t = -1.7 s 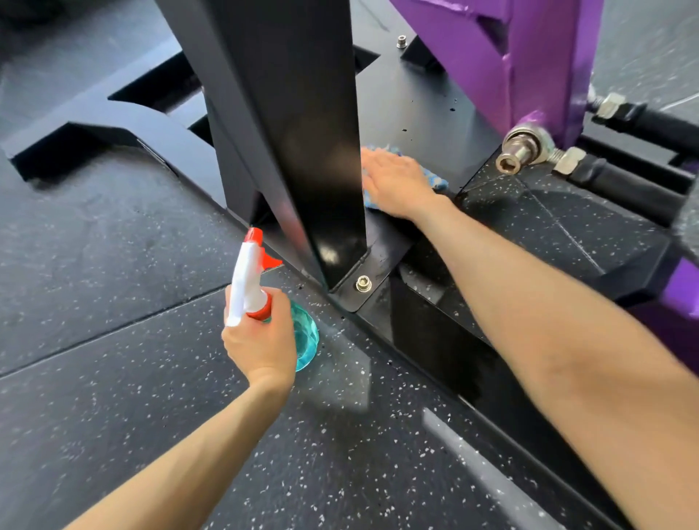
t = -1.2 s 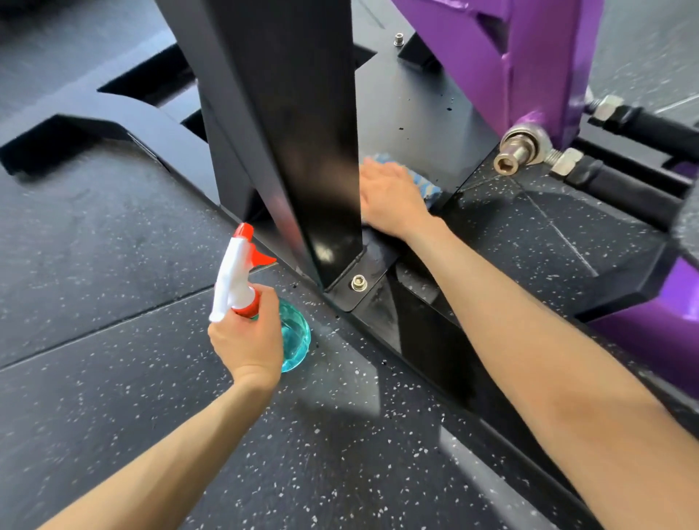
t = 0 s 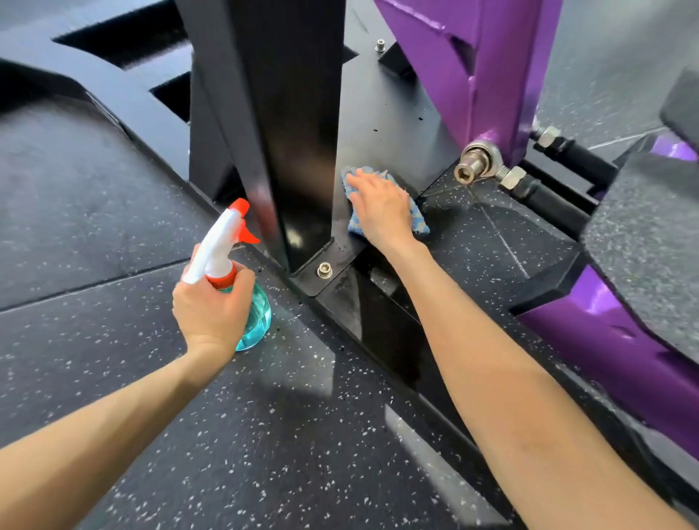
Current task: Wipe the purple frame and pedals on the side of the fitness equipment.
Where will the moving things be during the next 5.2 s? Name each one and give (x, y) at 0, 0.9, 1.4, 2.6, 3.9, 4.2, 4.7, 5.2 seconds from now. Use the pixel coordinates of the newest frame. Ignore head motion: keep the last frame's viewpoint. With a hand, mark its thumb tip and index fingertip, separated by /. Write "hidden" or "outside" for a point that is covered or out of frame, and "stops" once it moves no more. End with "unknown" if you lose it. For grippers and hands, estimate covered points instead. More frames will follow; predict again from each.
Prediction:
teal spray bottle with white and orange trigger: (232, 284) (235, 310) (305, 343) (463, 435) (396, 466) (395, 462) stops
blue striped cleaning cloth: (384, 203) (393, 336) (401, 344) (557, 516) (692, 380) (667, 366) outside outside
left hand: (233, 266)/(228, 267) (257, 303)/(240, 289) (319, 345)/(335, 299) (536, 431)/(553, 372) (410, 465)/(442, 433) (415, 469)/(447, 420) (413, 464)/(444, 423) (410, 459)/(438, 421)
right hand: (354, 193)/(348, 178) (384, 327)/(392, 309) (370, 325)/(386, 294) (525, 479)/(567, 429) (651, 407)/(572, 337) (627, 395)/(563, 326) (645, 456)/(593, 401) outside

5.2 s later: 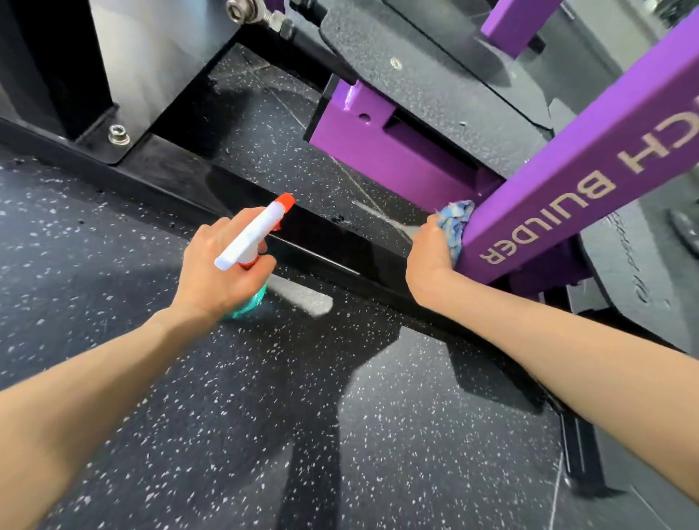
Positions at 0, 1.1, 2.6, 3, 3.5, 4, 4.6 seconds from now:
teal spray bottle with white and orange trigger: (248, 260) (251, 259) (249, 257) (250, 257) (278, 269) (339, 303) (452, 344)
blue striped cleaning cloth: (453, 224) (429, 178) (456, 197) (343, 237) (375, 262) (500, 314) (505, 310)
left hand: (259, 254)/(272, 221) (262, 255)/(276, 227) (263, 255)/(275, 231) (265, 254)/(287, 226) (292, 271)/(328, 241) (352, 304)/(393, 290) (465, 353)/(489, 339)
right hand: (436, 264)/(438, 247) (440, 162)/(437, 162) (430, 232)/(429, 210) (337, 246)/(334, 222) (365, 272)/(368, 245) (486, 305)/(499, 292) (493, 306)/(496, 290)

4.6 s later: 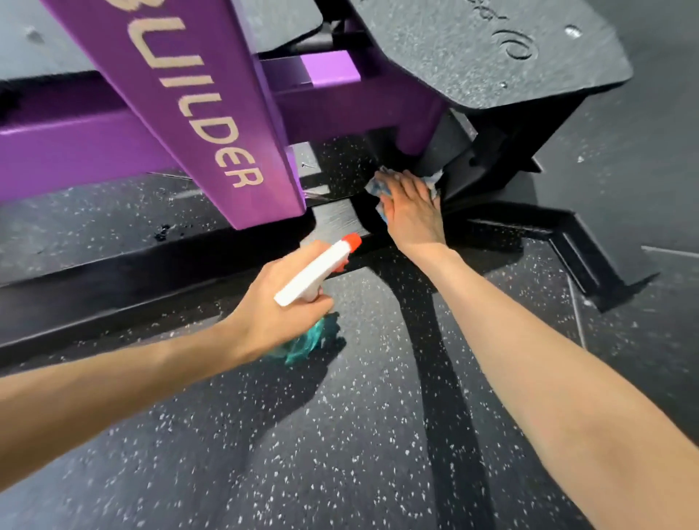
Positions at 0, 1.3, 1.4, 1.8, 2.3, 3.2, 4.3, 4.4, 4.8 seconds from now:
teal spray bottle with white and orange trigger: (306, 301) (345, 289) (344, 288) (304, 315) (303, 289) (310, 293) (282, 309) (282, 308) (293, 294)
blue striped cleaning cloth: (400, 188) (457, 160) (426, 184) (409, 184) (403, 187) (355, 135) (327, 101) (329, 85) (305, 159)
left hand: (330, 298)/(349, 260) (355, 282)/(380, 250) (356, 285)/(379, 247) (324, 311)/(349, 272) (321, 274)/(329, 236) (327, 290)/(344, 249) (300, 304)/(310, 265) (300, 302)/(308, 264) (304, 289)/(316, 251)
right hand: (380, 195)/(381, 172) (439, 190)/(438, 162) (401, 201)/(408, 174) (391, 189)/(400, 174) (398, 203)/(403, 180) (366, 130)/(372, 127) (313, 142)/(303, 96) (340, 147)/(338, 90) (307, 167)/(297, 138)

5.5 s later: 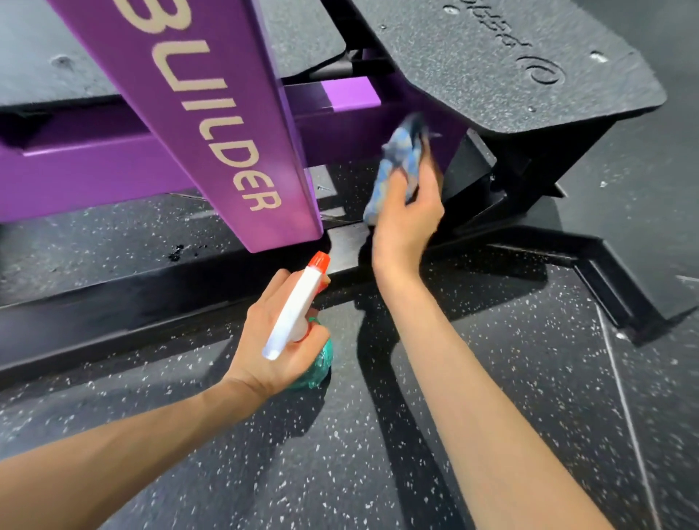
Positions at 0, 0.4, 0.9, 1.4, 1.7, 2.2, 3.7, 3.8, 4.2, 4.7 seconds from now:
teal spray bottle with white and orange trigger: (300, 328) (302, 333) (301, 333) (297, 348) (243, 376) (1, 334) hidden hidden hidden hidden
blue striped cleaning cloth: (396, 169) (401, 128) (411, 181) (329, 182) (325, 203) (305, 178) outside outside hidden hidden
left hand: (315, 319)/(330, 272) (311, 325)/(325, 283) (315, 325)/(328, 281) (304, 346)/(322, 307) (265, 369)/(300, 315) (39, 299)/(99, 216) unknown
right hand: (372, 186)/(384, 149) (394, 168)/(430, 115) (406, 182)/(425, 172) (323, 164)/(310, 159) (309, 180)/(304, 155) (271, 213)/(334, 144) outside unknown

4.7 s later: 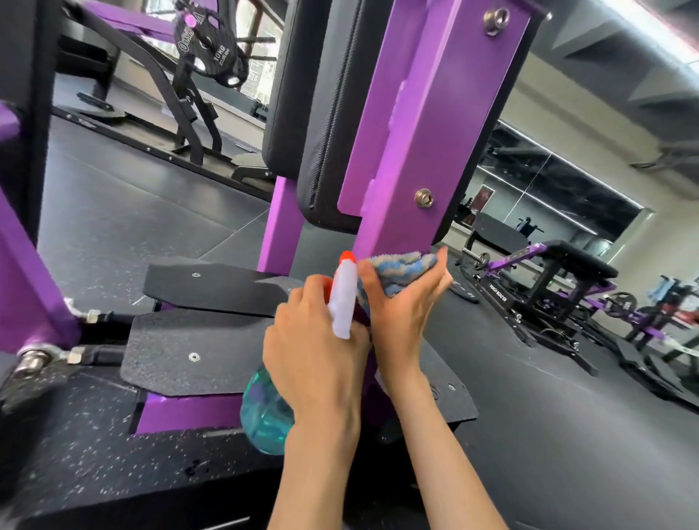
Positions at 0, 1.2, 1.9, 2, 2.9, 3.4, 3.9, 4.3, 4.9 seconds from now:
teal spray bottle with white and orange trigger: (297, 366) (248, 327) (226, 331) (254, 320) (274, 179) (306, 157) (285, 131) (308, 153) (322, 174)
blue striped cleaning cloth: (399, 271) (342, 277) (342, 241) (361, 178) (415, 11) outside outside (451, 6) (425, 86)
left hand: (334, 314)/(336, 299) (283, 279)/(285, 262) (269, 280)/(271, 260) (291, 268)/(298, 248) (318, 97)/(336, 66) (343, 74)/(373, 31) (326, 41)/outside (348, 59)/outside (365, 58)/(370, 39)
right hand: (359, 267)/(434, 254) (328, 322)/(327, 282) (370, 231)/(352, 229) (394, 169)/(377, 158) (431, 46)/(427, 9) outside (457, 57)/(465, 31) (425, 97)/(413, 59) (448, 112)/(444, 89)

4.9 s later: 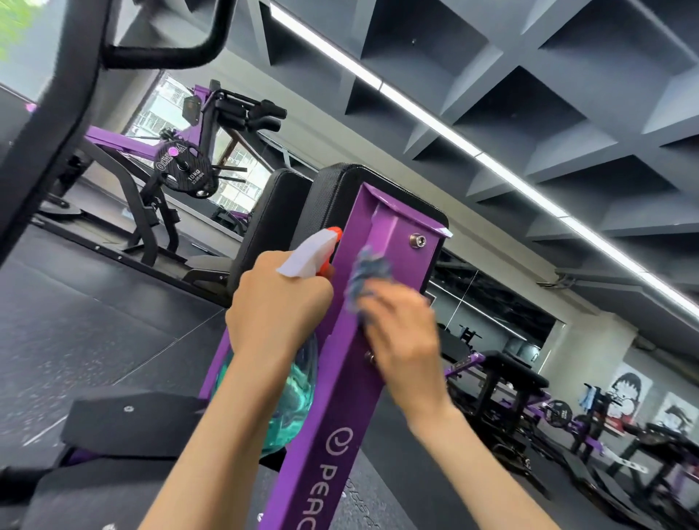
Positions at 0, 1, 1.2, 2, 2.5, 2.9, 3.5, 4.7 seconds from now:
teal spray bottle with white and orange trigger: (286, 361) (287, 384) (272, 379) (246, 385) (226, 441) (196, 455) (229, 472) (207, 483)
blue striped cleaning cloth: (368, 280) (427, 297) (384, 297) (359, 262) (321, 400) (314, 419) (275, 526) outside
left hand: (325, 288)/(329, 258) (323, 329)/(339, 279) (308, 311)/(324, 271) (276, 313)/(285, 297) (284, 377)/(314, 331) (255, 405)/(272, 369) (271, 432)/(306, 400) (258, 424)/(275, 411)
right hand: (385, 299)/(382, 283) (421, 294)/(419, 287) (386, 330)/(384, 307) (343, 298)/(341, 289) (304, 426)/(297, 421) (295, 434)/(290, 426) outside outside

